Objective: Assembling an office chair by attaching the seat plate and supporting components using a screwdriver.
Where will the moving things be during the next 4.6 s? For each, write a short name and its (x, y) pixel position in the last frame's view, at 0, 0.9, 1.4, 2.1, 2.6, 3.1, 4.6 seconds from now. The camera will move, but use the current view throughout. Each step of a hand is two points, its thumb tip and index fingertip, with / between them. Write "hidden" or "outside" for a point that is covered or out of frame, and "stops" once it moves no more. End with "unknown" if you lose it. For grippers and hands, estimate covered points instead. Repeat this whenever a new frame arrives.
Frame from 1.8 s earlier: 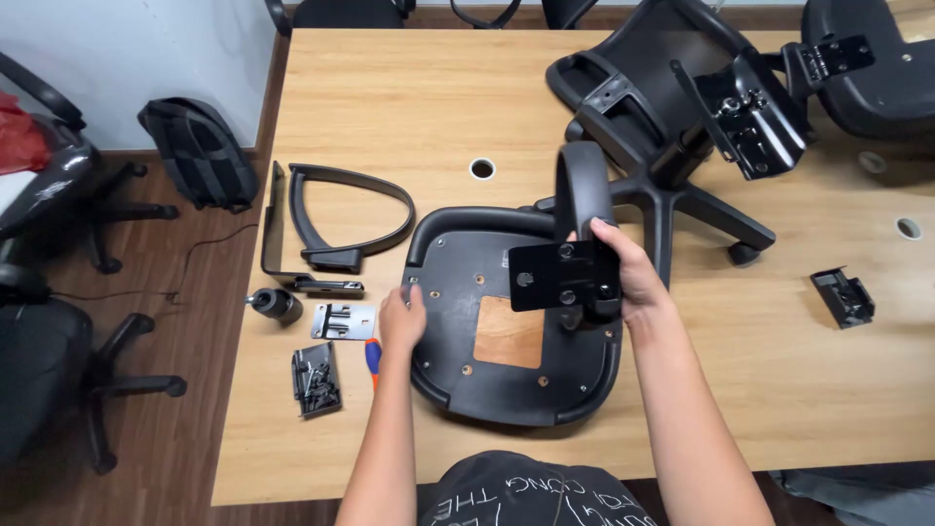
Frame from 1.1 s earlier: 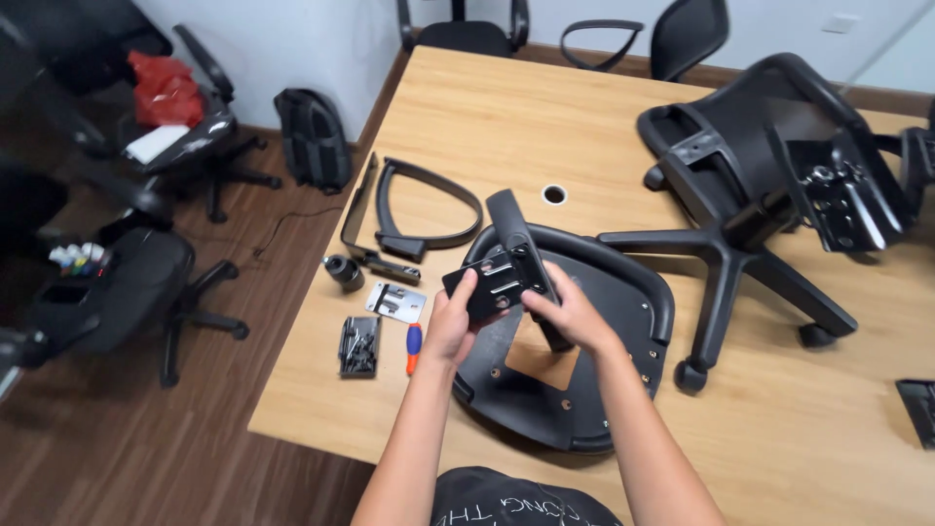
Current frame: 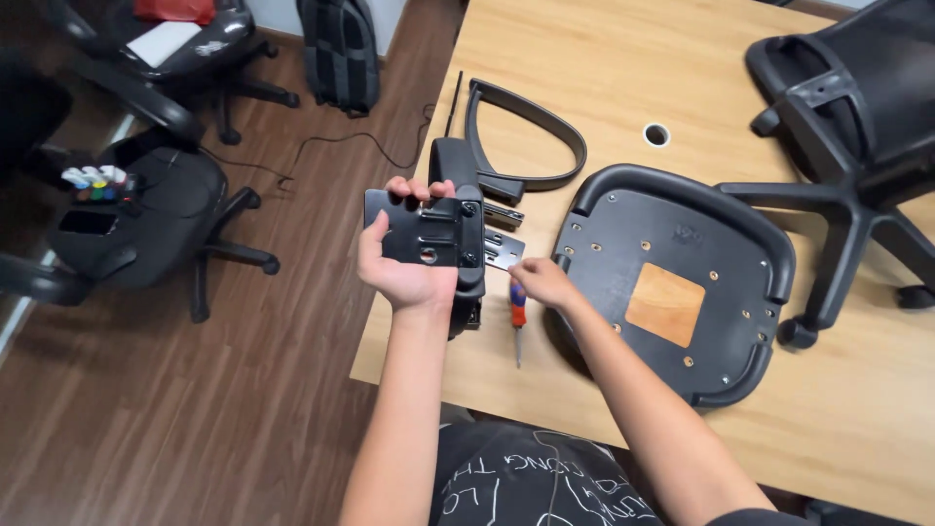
black loop armrest with metal mounting plate: (456, 238) (552, 176) (689, 240) (675, 266) (676, 266) (667, 287) (675, 294)
orange and blue screwdriver: (519, 310) (667, 202) outside (838, 150) outside (843, 155) (827, 150)
small dark screw: (469, 209) (576, 153) (713, 205) (703, 229) (709, 226) (694, 238) hidden
small dark screw: (469, 259) (557, 202) (695, 247) (686, 266) (695, 266) (677, 273) hidden
left hand: (382, 214)/(402, 192) (488, 134)/(515, 118) (629, 177)/(654, 166) (639, 206)/(652, 194) (643, 203)/(657, 186) (684, 205)/(656, 222) (685, 204)/(666, 216)
right hand: (509, 267)/(510, 279) (677, 197)/(674, 176) outside/(925, 134) (826, 120)/(780, 159) outside/(884, 138) (851, 121)/(797, 158) (774, 114)/(775, 159)

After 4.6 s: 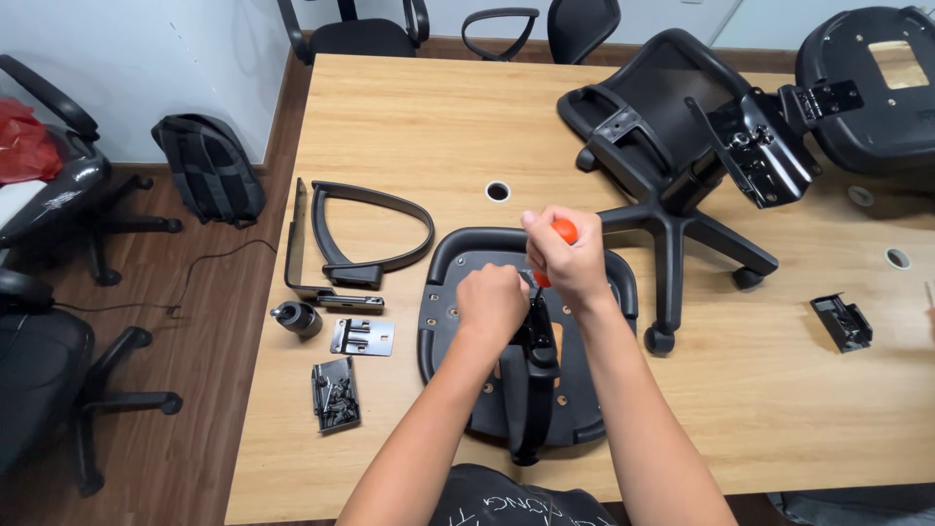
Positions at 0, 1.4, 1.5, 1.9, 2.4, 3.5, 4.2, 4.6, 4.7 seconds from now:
left hand: (518, 279)/(508, 292) (522, 282)/(510, 288) (523, 281)/(511, 286) (528, 283)/(514, 289) (530, 323)/(533, 296) (545, 306)/(552, 294) (545, 313)/(553, 302) stops
right hand: (529, 215)/(544, 249) (568, 213)/(570, 200) (573, 213)/(593, 206) (580, 213)/(574, 201) (571, 243)/(563, 217) (567, 250)/(561, 217) (563, 252)/(557, 219) (566, 245)/(560, 213) (570, 245)/(559, 218)

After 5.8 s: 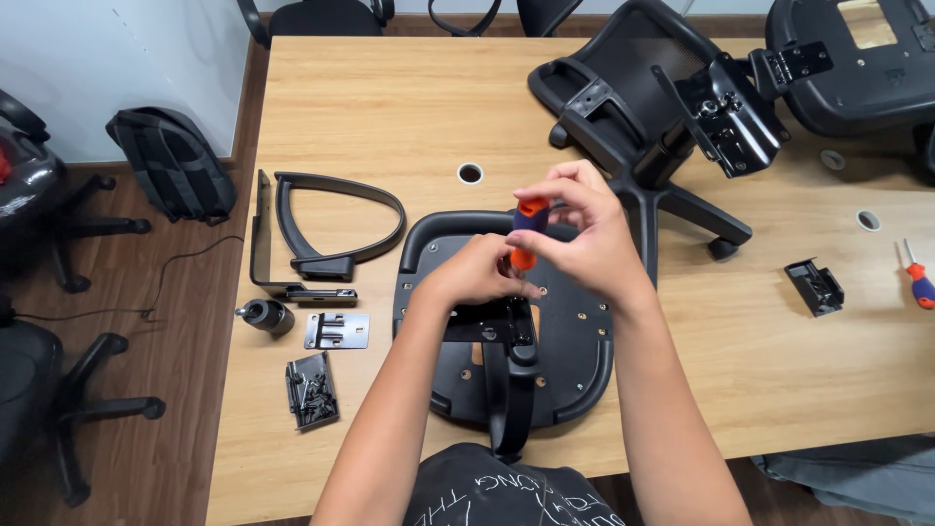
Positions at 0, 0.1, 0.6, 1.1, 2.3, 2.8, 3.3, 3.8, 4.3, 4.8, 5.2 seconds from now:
black loop armrest with metal mounting plate: (514, 352) (514, 352) (516, 351) (514, 352) (514, 352) (512, 352) (483, 352) (470, 351) (488, 339) (492, 320) (497, 324)
orange and blue screwdriver: (527, 237) (530, 239) (532, 233) (533, 235) (578, 229) (559, 303) (512, 314) (498, 313) (521, 308) (537, 300) (571, 266)
small dark screw: (522, 338) (521, 337) (523, 337) (522, 337) (520, 337) (519, 337) (485, 344) (471, 351) (494, 341) (499, 323) (500, 315)
left hand: (538, 298)/(521, 272) (536, 298)/(526, 273) (529, 287)/(531, 273) (529, 288)/(535, 280) (519, 302)/(529, 286) (515, 305)/(524, 282) (448, 286)/(447, 261) (336, 372)/(323, 368) (411, 341)/(423, 313) (496, 295)/(514, 311) (498, 293)/(490, 259)
right hand: (518, 235)/(518, 197) (522, 230)/(525, 199) (513, 235)/(516, 185) (531, 226)/(527, 187) (554, 213)/(554, 206) (517, 281)/(515, 285) (471, 299)/(479, 299) (451, 307)/(469, 303) (484, 293)/(497, 296) (506, 278)/(513, 281) (543, 230)/(544, 240)

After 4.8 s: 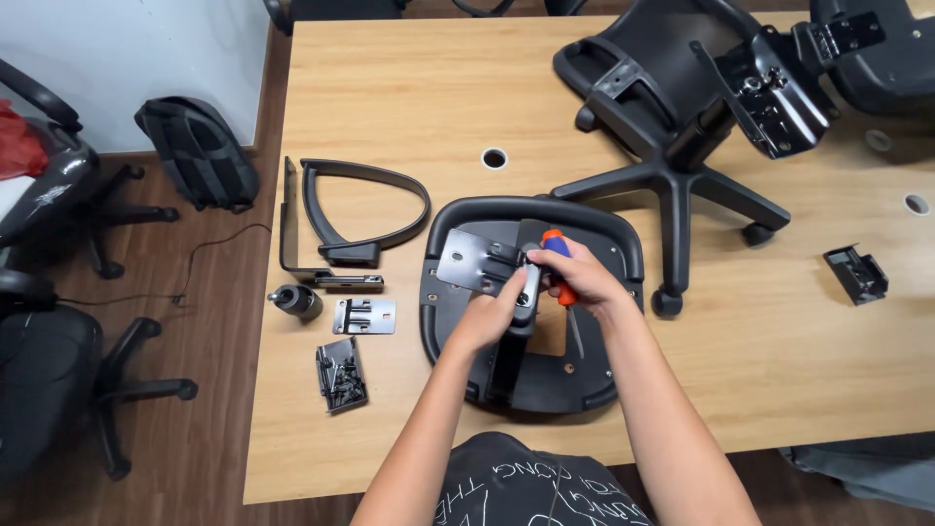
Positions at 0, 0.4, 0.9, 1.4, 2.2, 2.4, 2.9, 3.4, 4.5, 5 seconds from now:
orange and blue screwdriver: (562, 276) (599, 240) (570, 240) (555, 232) (546, 230) (541, 230) (547, 232) (545, 227) (559, 219) (548, 222)
small dark screw: (523, 300) (524, 291) (537, 289) (543, 290) (541, 284) stops
left hand: (521, 271)/(538, 288) (522, 268)/(514, 235) (520, 264)/(525, 241) (528, 268)/(547, 280) (526, 257)/(542, 273) (527, 260)/(543, 278) (525, 259)/(538, 275) (523, 260)/(534, 264) (525, 260)/(526, 235) (523, 260)/(523, 235)
right hand: (531, 254)/(537, 258) (571, 203)/(571, 214) (593, 190)/(566, 221) (564, 177)/(544, 187) (542, 193)/(532, 179) (534, 198)/(526, 171) (573, 176)/(538, 164) (560, 192)/(540, 160) (542, 203)/(555, 167) (567, 188)/(559, 163)

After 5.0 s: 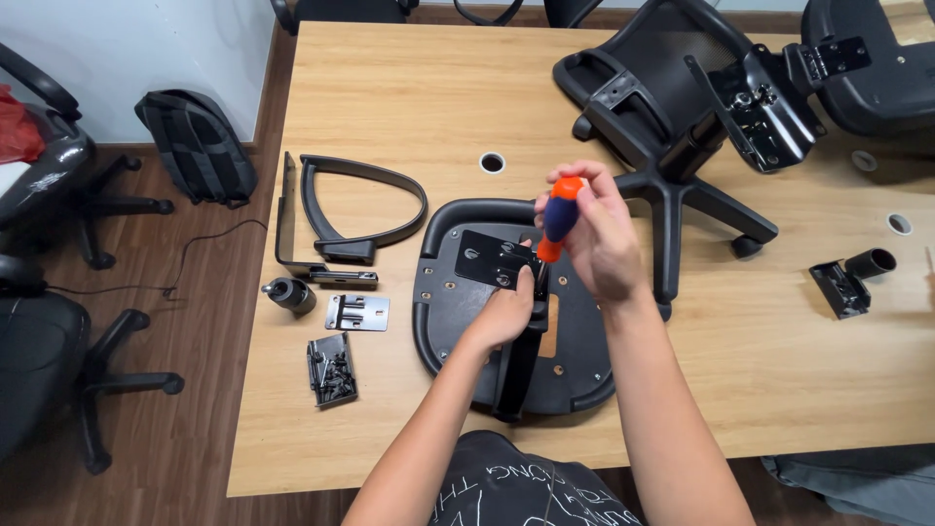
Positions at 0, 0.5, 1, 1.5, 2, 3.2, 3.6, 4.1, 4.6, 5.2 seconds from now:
left hand: (526, 267)/(526, 242) (527, 267)/(528, 243) (525, 266)/(526, 242) (526, 266)/(527, 242) (528, 267)/(529, 242) (529, 267)/(529, 241) (529, 268)/(531, 240) (528, 265)/(529, 240) (521, 265)/(523, 241) (516, 265)/(525, 280)
right hand: (577, 195)/(569, 171) (571, 200)/(562, 169) (560, 204)/(561, 171) (549, 200)/(551, 172) (548, 201)/(557, 172) (564, 201)/(558, 172) (558, 204)/(555, 172) (555, 216)/(563, 178) (541, 224)/(564, 158) (533, 237)/(550, 170)

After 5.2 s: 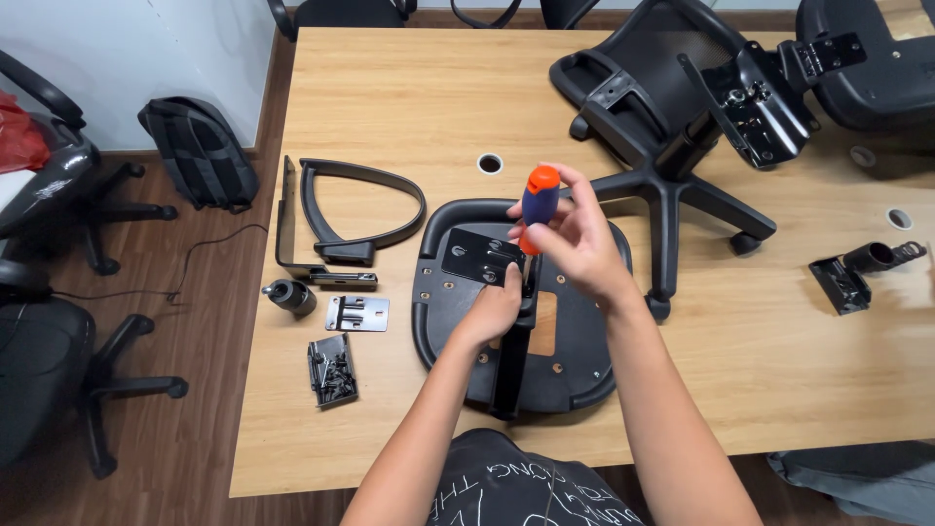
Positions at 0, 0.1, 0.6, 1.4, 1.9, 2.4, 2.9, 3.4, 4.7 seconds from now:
black loop armrest with metal mounting plate: (517, 304) (518, 304) (521, 305) (521, 305) (516, 303) (511, 303) (512, 310) (515, 309) (498, 306)
orange and blue screwdriver: (536, 216) (536, 215) (539, 220) (567, 223) (568, 263) (548, 283) (543, 285) (545, 283) (528, 278)
left hand: (513, 265)/(523, 280) (514, 264)/(527, 274) (518, 266)/(527, 285) (518, 265)/(523, 241) (514, 265)/(517, 241) (504, 263)/(510, 241) (505, 300)/(517, 275) (531, 274)/(519, 269) (354, 353)/(339, 348)
right hand: (526, 236)/(542, 169) (517, 240)/(539, 173) (513, 248)/(530, 170) (530, 215)/(538, 186) (545, 236)/(544, 228) (521, 267)/(527, 237) (518, 267)/(515, 244) (528, 262)/(528, 261) (499, 263)/(504, 243)

